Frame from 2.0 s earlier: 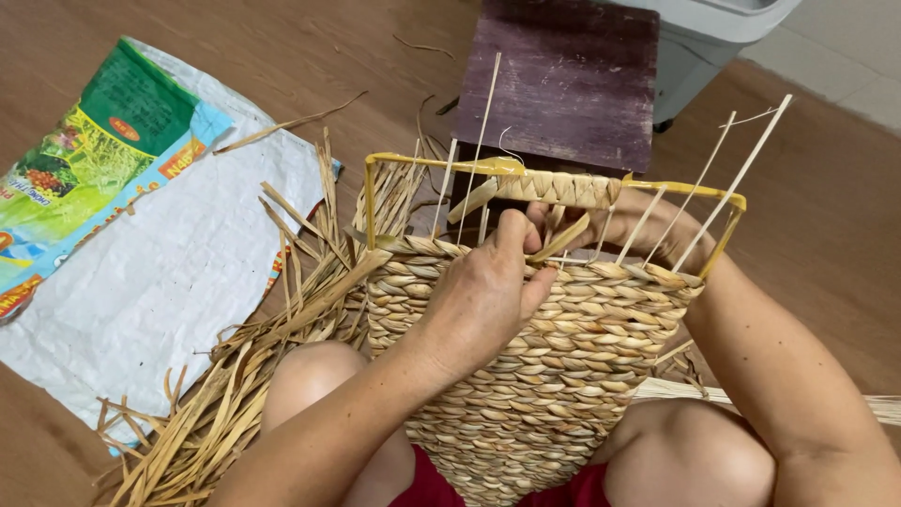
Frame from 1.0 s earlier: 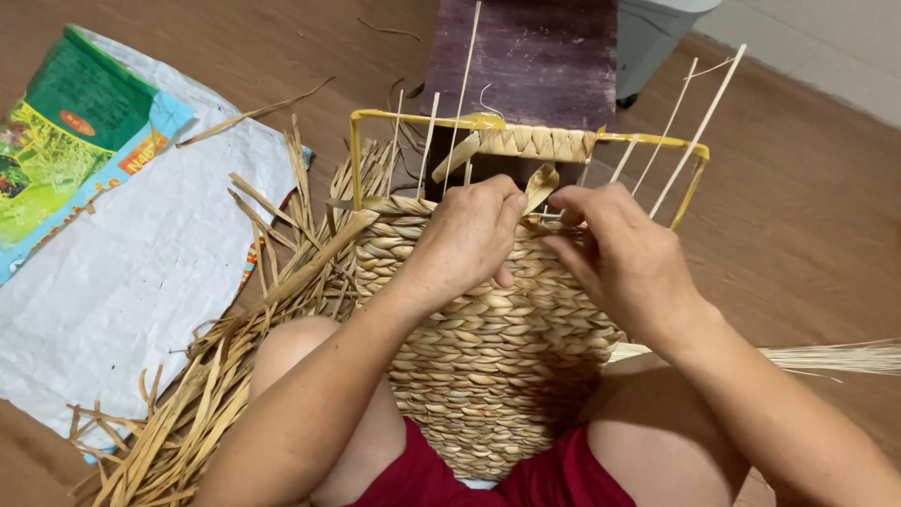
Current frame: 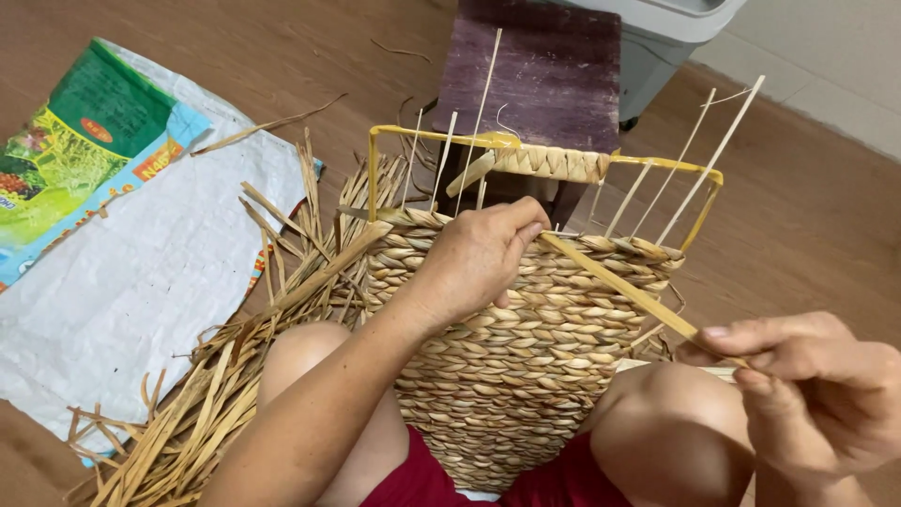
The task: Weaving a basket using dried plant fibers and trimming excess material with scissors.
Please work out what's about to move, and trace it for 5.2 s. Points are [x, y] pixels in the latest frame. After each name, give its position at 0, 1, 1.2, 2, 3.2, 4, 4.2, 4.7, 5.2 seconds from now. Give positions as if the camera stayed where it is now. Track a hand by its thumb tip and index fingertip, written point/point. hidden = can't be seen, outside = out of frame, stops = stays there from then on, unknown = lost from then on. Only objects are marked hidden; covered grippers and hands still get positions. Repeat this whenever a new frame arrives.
dried plant fiber weaving strand: [633, 293] [571, 159] [556, 168] [559, 205] [566, 204] [559, 195] [557, 192] [555, 199] [583, 260]
left hand: [539, 227]/[538, 236] [554, 219]/[553, 214] [549, 216]/[542, 215] [555, 206]/[548, 232] [570, 233]/[546, 219] [542, 205]/[540, 224] [539, 198]/[537, 222] [541, 200]/[532, 232] [537, 202]/[531, 229]
right hand: [770, 357]/[780, 349] [583, 202]/[556, 189] [568, 199]/[551, 198] [557, 196]/[540, 179] [567, 220]/[549, 198] [600, 165]/[587, 150] [781, 133]/[768, 143] [556, 241]/[566, 228] [615, 285]/[610, 286]

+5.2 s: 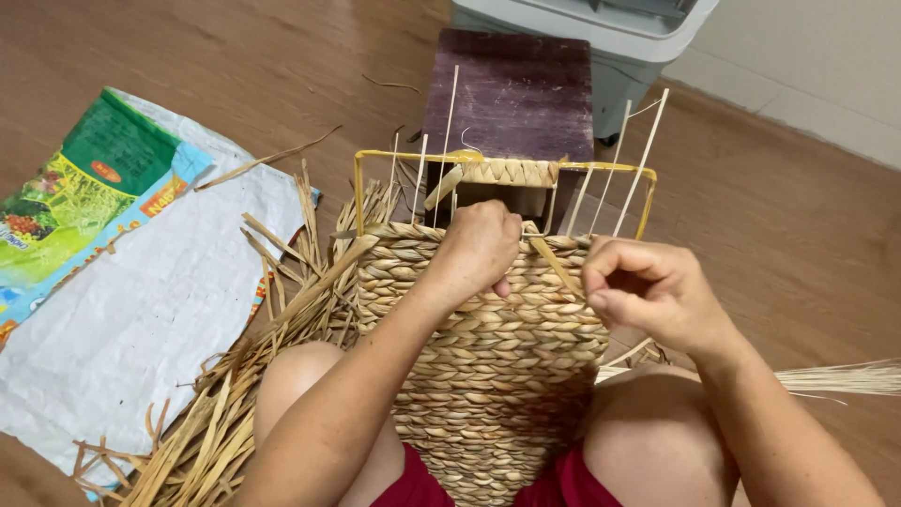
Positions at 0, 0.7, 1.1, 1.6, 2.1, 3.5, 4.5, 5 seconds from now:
dried plant fiber weaving strand: [559, 268] [609, 286] [571, 307] [545, 173] [537, 200] [544, 224] stops
left hand: [514, 216]/[511, 241] [524, 249]/[530, 244] [515, 241]/[539, 238] [516, 260]/[528, 226] [539, 238]/[531, 237] [527, 271]/[535, 245] [524, 274]/[542, 254] [547, 259]/[537, 250]
right hand: [589, 289]/[583, 290] [583, 286]/[572, 265] [567, 264]/[547, 258] [542, 173]/[544, 160] [555, 209]/[534, 187] [550, 222]/[532, 213] [553, 239]/[533, 236] [549, 242]/[537, 249]

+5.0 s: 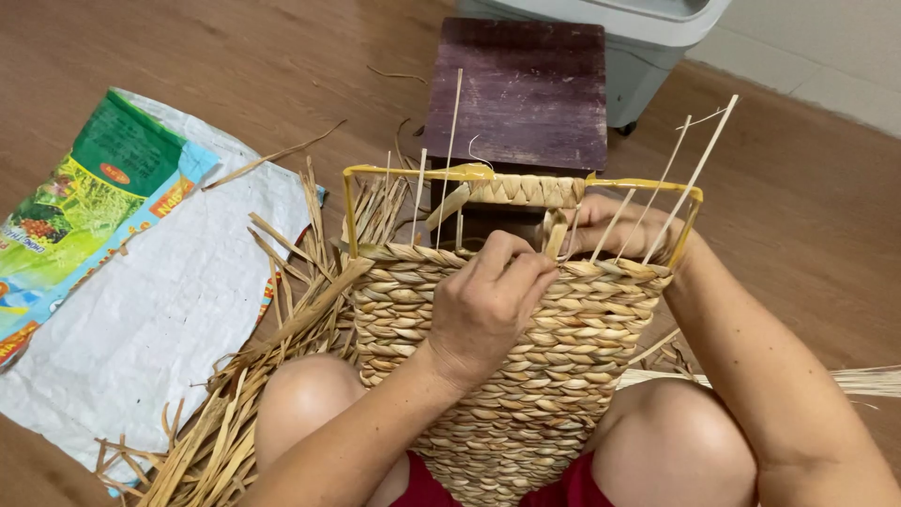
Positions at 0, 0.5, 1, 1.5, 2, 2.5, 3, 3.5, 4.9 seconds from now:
woven basket with yellow wire frame: [507, 345] [492, 345] [488, 348] [494, 346] [494, 346] [501, 345] [501, 344] [500, 345] [490, 345]
dried plant fiber weaving strand: [555, 235] [541, 288] [519, 286] [624, 289] [609, 284] [622, 278] [623, 269] [628, 232] [563, 212]
left hand: [553, 273]/[542, 264] [548, 277]/[543, 255] [525, 246]/[539, 232] [524, 251]/[536, 245] [518, 252]/[529, 238] [528, 239]/[534, 246] [521, 249]/[537, 254] [536, 260]/[538, 252] [561, 244]/[562, 237]
right hand: [558, 250]/[545, 257] [745, 132]/[720, 147] [539, 293]/[538, 275] [644, 303]/[643, 294] [625, 308]/[624, 299] [636, 296]/[640, 287] [649, 282]/[651, 272] [655, 226]/[652, 215] [590, 236]/[585, 216]

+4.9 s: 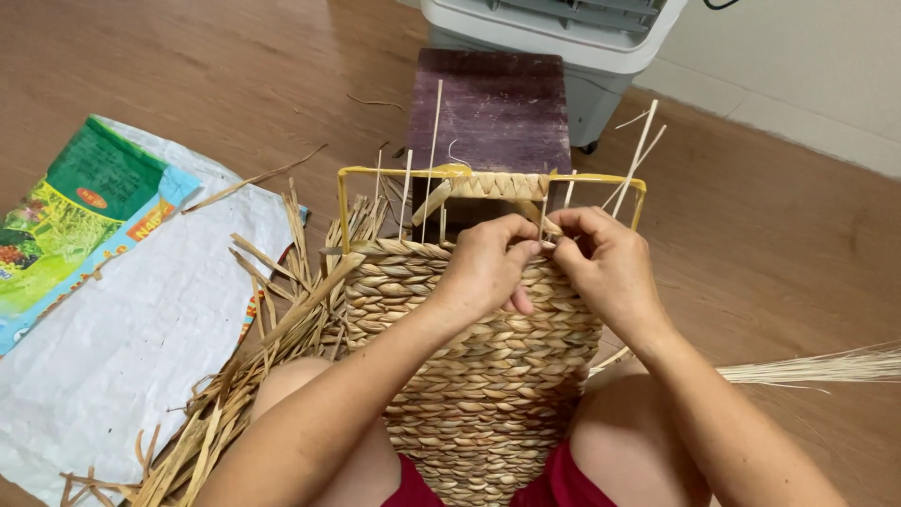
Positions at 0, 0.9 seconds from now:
dried plant fiber weaving strand: [538, 217] [513, 242]
left hand: [537, 244]/[538, 240] [519, 286]/[516, 265]
right hand: [563, 238]/[557, 221] [517, 231]/[518, 220]

